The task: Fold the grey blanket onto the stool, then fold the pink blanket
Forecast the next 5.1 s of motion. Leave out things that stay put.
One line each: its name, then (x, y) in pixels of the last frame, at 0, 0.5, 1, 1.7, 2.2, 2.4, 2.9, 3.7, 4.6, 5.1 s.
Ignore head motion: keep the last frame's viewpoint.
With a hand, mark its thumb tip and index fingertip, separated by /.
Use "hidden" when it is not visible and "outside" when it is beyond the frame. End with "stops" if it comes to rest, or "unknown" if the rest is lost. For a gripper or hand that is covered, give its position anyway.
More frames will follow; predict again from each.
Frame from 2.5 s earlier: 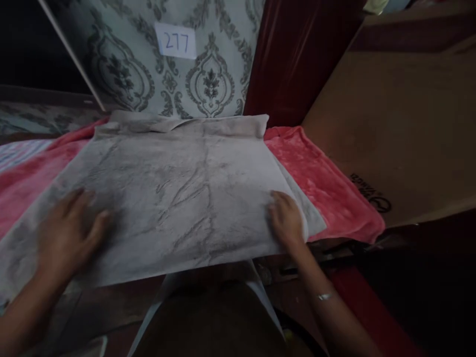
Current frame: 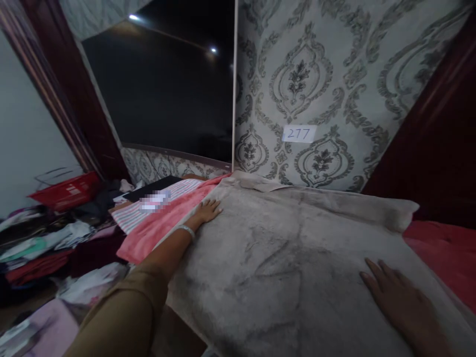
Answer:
grey blanket: (294, 268) (292, 268) (292, 264) (285, 245) stops
pink blanket: (160, 226) (160, 226) (160, 226) (187, 207) (193, 202) (193, 203) (158, 225) (200, 199) (202, 195) (175, 219)
left hand: (221, 209)/(219, 202) (184, 232)/(187, 221) (168, 244)/(176, 233) (191, 197)/(190, 195) (201, 193)/(200, 195) (203, 191)/(200, 193) (204, 192)/(201, 190) (206, 184)/(203, 184) (205, 184)/(204, 182) (181, 202)/(180, 202)

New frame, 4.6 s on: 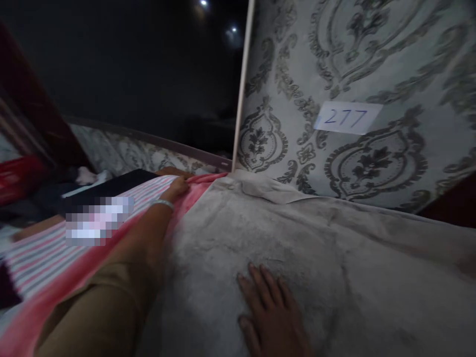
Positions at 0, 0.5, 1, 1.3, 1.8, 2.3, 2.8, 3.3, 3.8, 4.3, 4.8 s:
grey blanket: (309, 276) (309, 276) (309, 276) (309, 276) (309, 276) (309, 276) (309, 276) (318, 306) (316, 312) (292, 294) (288, 293)
pink blanket: (184, 203) (137, 251) (116, 265) (119, 262) (139, 246) (148, 235) hidden hidden hidden hidden hidden
left hand: (189, 187)/(188, 184) (146, 224)/(147, 220) (38, 311)/(29, 312) (16, 299)/(28, 295) (119, 245)/(129, 244) (147, 221)/(143, 212) (163, 251)/(170, 234) (156, 296)/(165, 261) (173, 294)/(177, 265) (233, 305)/(232, 265) (235, 305)/(232, 264)
right hand: (244, 319)/(235, 280) (246, 315)/(239, 281) (246, 316)/(240, 281) (245, 316)/(241, 282) (245, 317)/(240, 281) (245, 316)/(239, 280) (246, 315)/(239, 279) (245, 317)/(241, 279) outside outside outside

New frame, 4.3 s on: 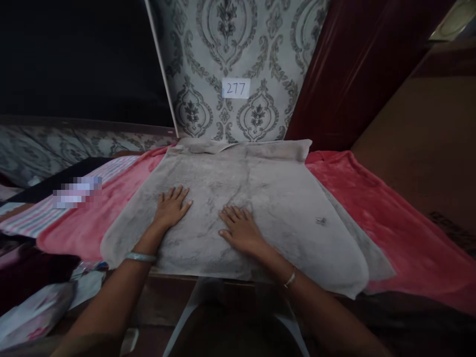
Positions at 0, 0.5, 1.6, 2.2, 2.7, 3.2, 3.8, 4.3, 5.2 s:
grey blanket: (234, 206) (233, 207) (226, 209) (230, 206) (231, 202) (232, 207) (229, 201) (225, 202) (227, 209)
left hand: (190, 202)/(187, 190) (191, 202)/(187, 189) (210, 183)/(207, 179) unknown
right hand: (220, 231)/(220, 214) (247, 215)/(250, 199) (294, 190)/(300, 184) (285, 185)/(289, 178) (249, 170)/(251, 165) (300, 177)/(303, 173) (298, 185)/(302, 178) (310, 189)/(316, 183) (311, 191)/(316, 185)

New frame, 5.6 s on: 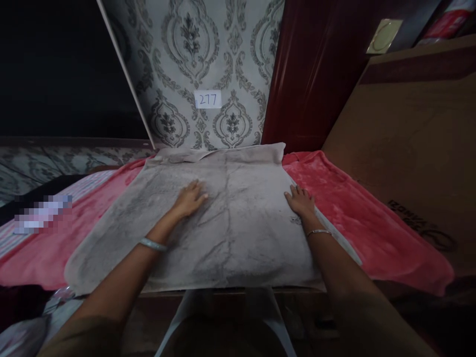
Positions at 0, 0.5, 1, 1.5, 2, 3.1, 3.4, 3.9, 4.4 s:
left hand: (207, 196)/(204, 184) (199, 198)/(197, 190) (198, 198)/(197, 190) (198, 198)/(196, 190) (200, 201)/(197, 191) (156, 190)/(151, 185) stops
right hand: (286, 192)/(291, 186) (280, 188)/(286, 182) (218, 196)/(225, 187) (269, 196)/(279, 189) (204, 209)/(207, 196) (217, 205)/(218, 198) (198, 198)/(199, 189) (173, 195)/(180, 186) (244, 184)/(251, 179)

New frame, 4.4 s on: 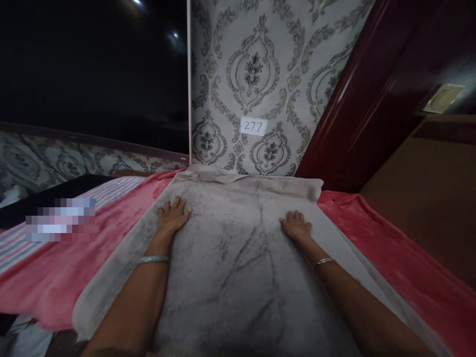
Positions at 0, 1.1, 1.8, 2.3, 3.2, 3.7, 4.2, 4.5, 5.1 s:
grey blanket: (244, 256) (244, 244) (242, 255) (246, 256) (243, 237) (244, 242) (249, 255) (241, 252) (245, 254)
left hand: (190, 209)/(184, 200) (189, 208)/(183, 199) (191, 205)/(184, 198) (188, 208)/(181, 200) (177, 210)/(173, 199) (178, 208)/(173, 197) (183, 203)/(179, 194) (202, 219)/(201, 208) (205, 224)/(203, 217)
right hand: (282, 217)/(288, 212) (315, 216)/(318, 212) (251, 226)/(255, 215) (309, 233)/(312, 224) (201, 195)/(202, 188) (275, 204)/(277, 199) (298, 223)/(297, 214) (220, 240)/(222, 223) (320, 272)/(322, 254)

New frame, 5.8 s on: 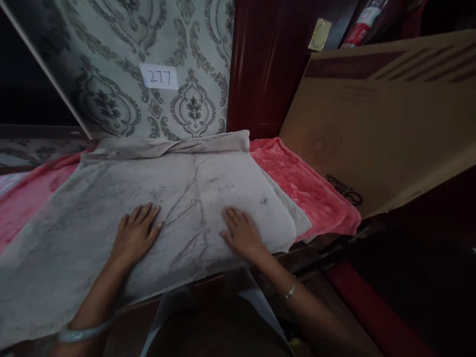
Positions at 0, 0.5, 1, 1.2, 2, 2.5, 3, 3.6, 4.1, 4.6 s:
right hand: (222, 232)/(222, 213) (259, 225)/(260, 208) (193, 253)/(195, 227) (241, 239)/(244, 218) (186, 211)/(186, 196) (245, 182)/(250, 175) (207, 178)/(212, 170) (251, 178)/(258, 172) (193, 208)/(190, 194) (213, 196)/(217, 186)

